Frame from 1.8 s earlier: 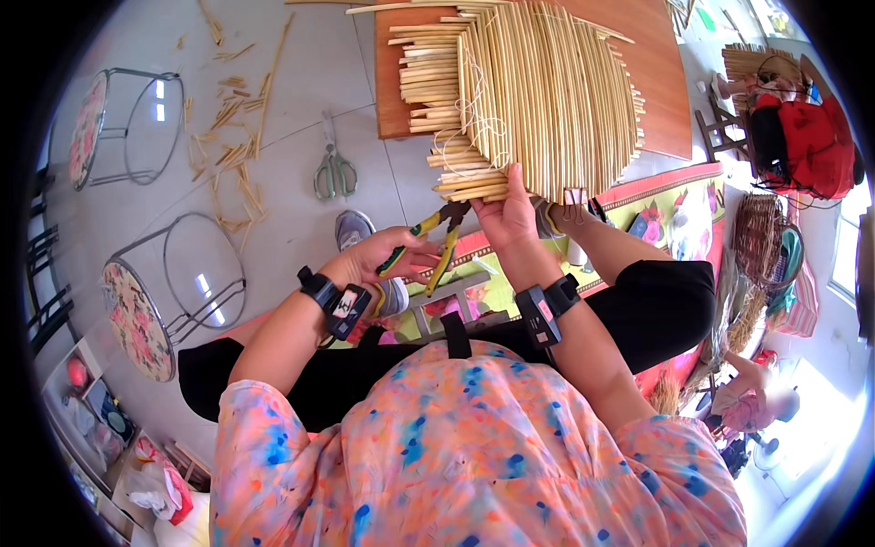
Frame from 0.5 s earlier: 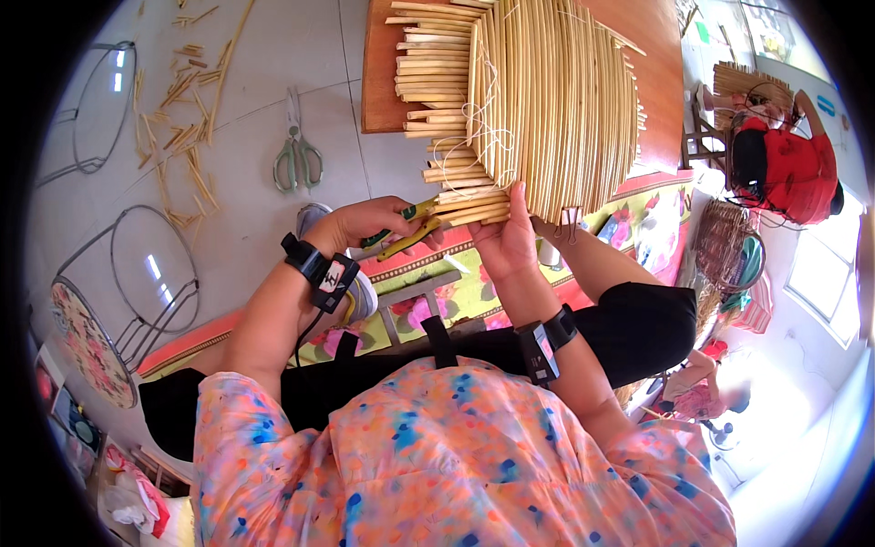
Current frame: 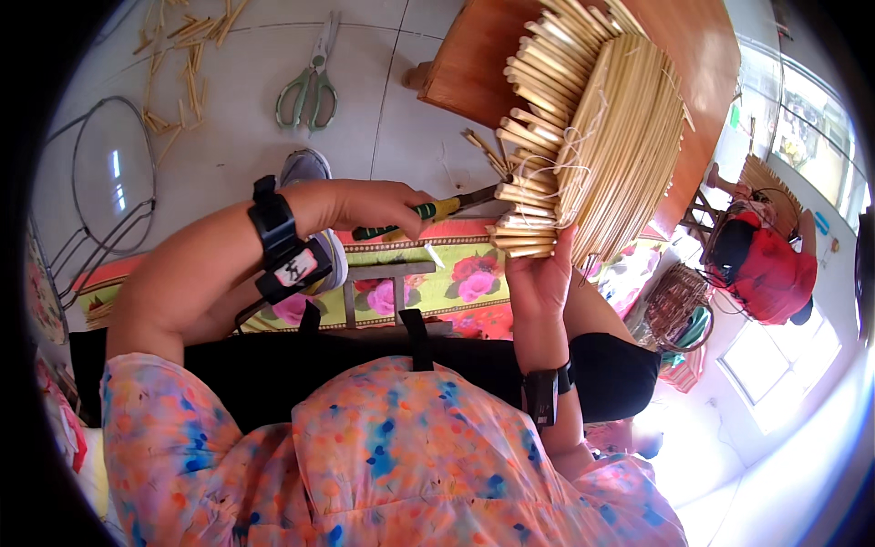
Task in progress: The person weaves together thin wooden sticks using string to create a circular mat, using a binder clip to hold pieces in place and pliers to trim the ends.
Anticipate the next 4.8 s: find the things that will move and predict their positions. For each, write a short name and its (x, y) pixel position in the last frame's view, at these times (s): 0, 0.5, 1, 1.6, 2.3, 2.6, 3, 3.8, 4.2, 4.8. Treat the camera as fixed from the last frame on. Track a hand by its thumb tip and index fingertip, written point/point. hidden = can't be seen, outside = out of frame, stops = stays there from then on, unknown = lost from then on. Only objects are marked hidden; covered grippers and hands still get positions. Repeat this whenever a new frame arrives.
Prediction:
round woven stick mat: (608, 144) (638, 134) (652, 145) (640, 140) (621, 134) (644, 134) (666, 167) (664, 155) (657, 146) (603, 140)
yellow-and-green handled pliers: (440, 209) (485, 243) (510, 237) (513, 237) (470, 228) (498, 249) (501, 242) (530, 245) (528, 243) (461, 238)
left hand: (417, 234)/(419, 235) (439, 283)/(482, 251) (461, 287)/(514, 242) (478, 274)/(511, 248) (432, 257)/(474, 224) (449, 291)/(497, 252) (452, 275)/(473, 244) (481, 284)/(513, 266) (485, 280)/(524, 255) (466, 254)/(477, 242)
right hand: (577, 228)/(550, 201) (609, 246)/(578, 214) (620, 244)/(597, 215) (592, 236)/(564, 212) (590, 230)/(558, 195) (597, 236)/(584, 232) (608, 254)/(617, 244) (603, 247)/(605, 236) (605, 244)/(595, 233) (558, 229)/(523, 202)

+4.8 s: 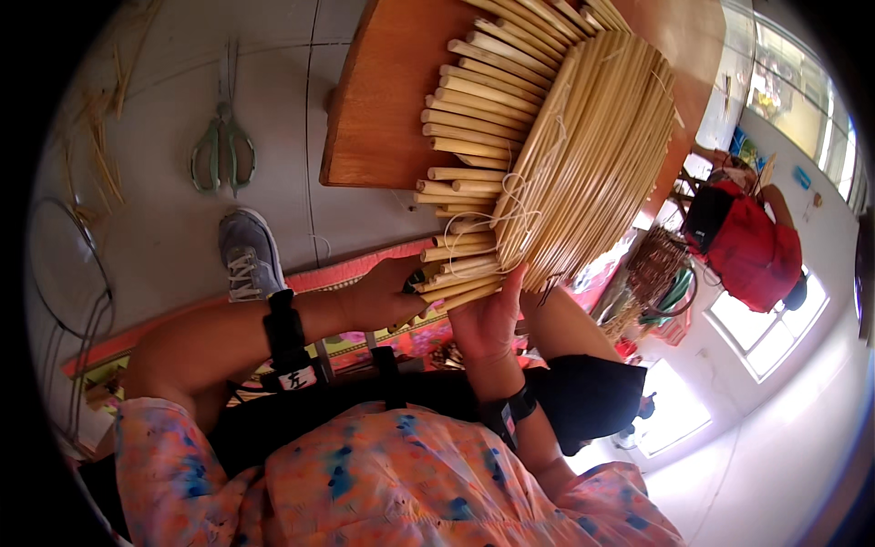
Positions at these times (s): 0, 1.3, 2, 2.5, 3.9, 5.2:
round woven stick mat: (574, 150) (685, 215) (674, 205) (623, 163) (681, 235) (645, 180)
yellow-and-green handled pliers: (417, 283) (469, 285) (485, 292) (466, 288) (496, 293) (473, 267)
left hand: (424, 304)/(436, 282) (424, 344)/(464, 300) (447, 363)/(499, 316) (460, 338)/(468, 306) (459, 351)/(504, 302) (460, 300)/(479, 277)
right hand: (525, 264)/(483, 232) (600, 310)/(601, 315) (581, 300)/(589, 295) (566, 296)/(521, 267) (582, 301)/(576, 300) (564, 283)/(532, 265)

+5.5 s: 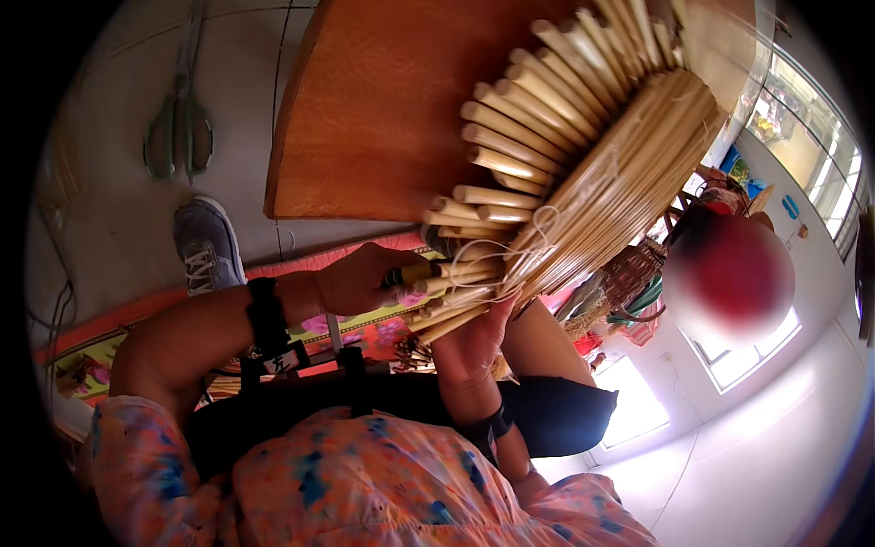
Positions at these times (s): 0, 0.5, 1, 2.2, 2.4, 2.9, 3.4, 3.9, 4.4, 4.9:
round woven stick mat: (595, 178) (583, 186) (621, 203) (576, 174) (598, 197) (590, 168) stops
yellow-and-green handled pliers: (417, 273) (379, 244) (330, 230) (195, 110) (174, 136) stops
white string: (520, 246) (520, 246) (520, 246) (520, 246) (520, 246) (445, 249) (420, 238) (400, 229) (436, 255) (423, 243)
left hand: (417, 293)/(432, 275) (377, 262)/(391, 242) (302, 268)/(330, 215) (251, 212)/(271, 177) (342, 276)/(360, 243) (435, 208)/(442, 185) (445, 191)/(445, 180) (347, 195)/(340, 195) (445, 213)/(441, 218) (402, 168)/(390, 191)
right hand: (516, 289)/(472, 253) (521, 279)/(473, 237) (532, 267)/(495, 224) (446, 200)/(464, 181) (456, 207)/(463, 179) (456, 194)/(451, 186) (442, 206)/(443, 197) (418, 192)/(401, 195) (376, 218)/(366, 218) (481, 297)/(476, 280)

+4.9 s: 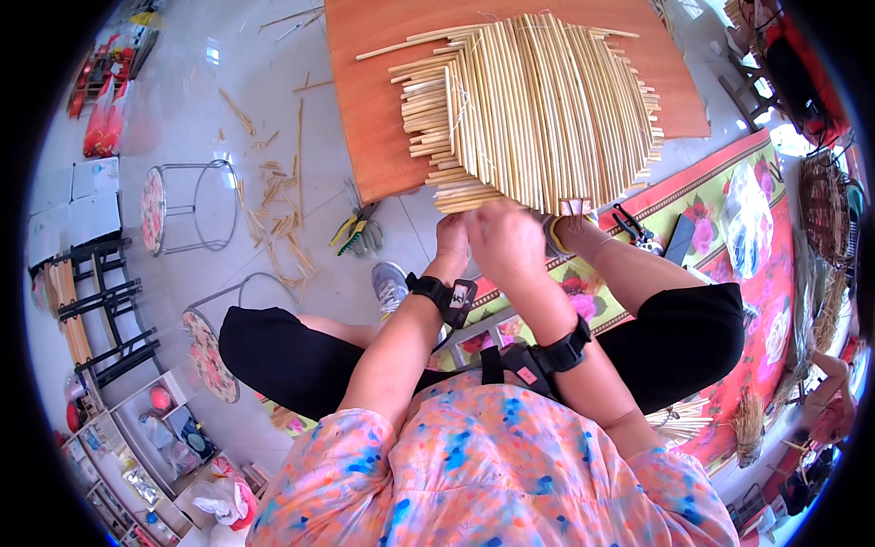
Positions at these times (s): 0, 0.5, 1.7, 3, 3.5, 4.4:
white string: (473, 224) (452, 216) (450, 224) (480, 242) (480, 233) (476, 232)
left hand: (468, 204)/(470, 220) (469, 214)/(468, 219) (467, 233)/(464, 238) (470, 247)/(465, 261) (402, 216)/(400, 211) (494, 120)/(470, 74)
right hand: (478, 218)/(486, 218) (458, 120)/(473, 80) (455, 124)/(459, 82) (470, 244)/(470, 236) (465, 237)/(461, 241) (451, 252)/(450, 257)

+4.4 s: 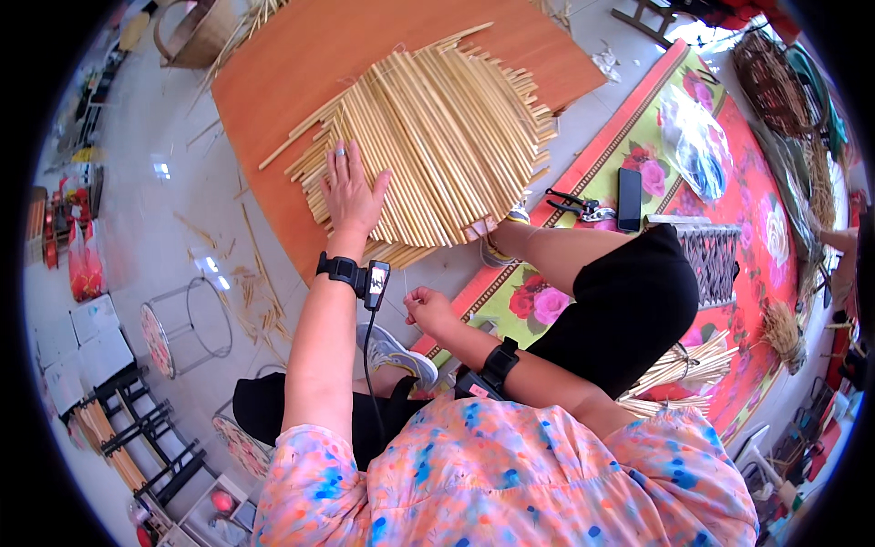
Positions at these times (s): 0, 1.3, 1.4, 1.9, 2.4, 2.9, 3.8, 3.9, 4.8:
white string: (406, 280) (416, 271) (416, 266) hidden hidden hidden hidden hidden hidden
left hand: (388, 171)/(351, 141) (417, 333)/(411, 314) (411, 326)/(395, 297) (440, 255)/(421, 205) (433, 112)/(404, 76) (437, 101)/(409, 67) (429, 96)/(405, 61) (424, 94)/(402, 60) (465, 266)/(476, 213)
right hand: (403, 299)/(405, 304) (421, 295)/(412, 295) (418, 300)/(414, 300) (468, 255)/(497, 228) (504, 199)/(504, 200) (509, 217)/(508, 222) (487, 250)/(489, 245) (483, 248)/(483, 247) (494, 193)/(482, 193)

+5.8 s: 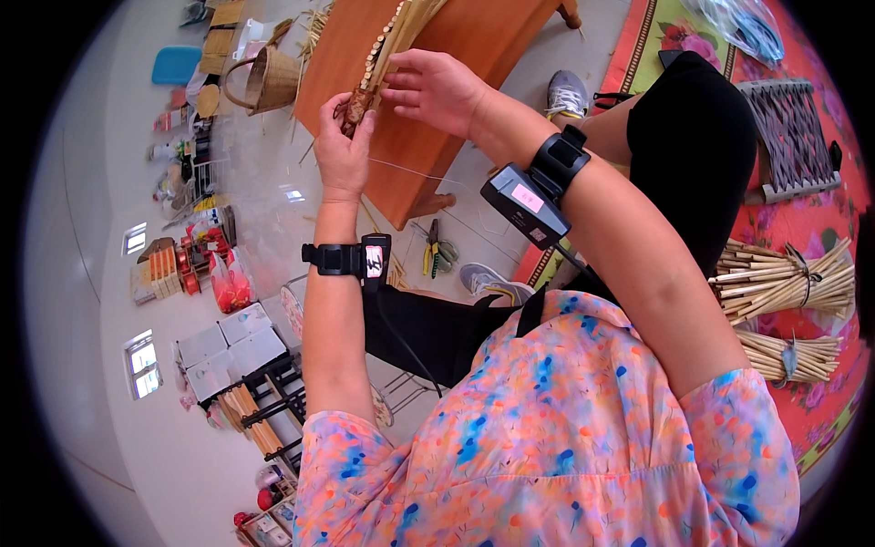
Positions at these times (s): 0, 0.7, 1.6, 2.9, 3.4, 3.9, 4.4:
round woven stick mat: (383, 55) (438, 108) (448, 109) stops
metal binder clip: (357, 107) (494, 161) (526, 161) (475, 203) (363, 194) (336, 101) (436, 76)
left hand: (372, 111)/(352, 96) (493, 198)/(481, 177) (530, 173)/(544, 168) (476, 222)/(488, 230) (363, 213)/(375, 210) (327, 119)/(325, 113) (426, 93)/(417, 78)
right hand: (398, 55)/(383, 63) (501, 120)/(509, 121) (519, 138)/(525, 138) (519, 136)/(524, 134) (529, 166)/(540, 156) (430, 37)/(440, 19) (434, 46)/(431, 32)

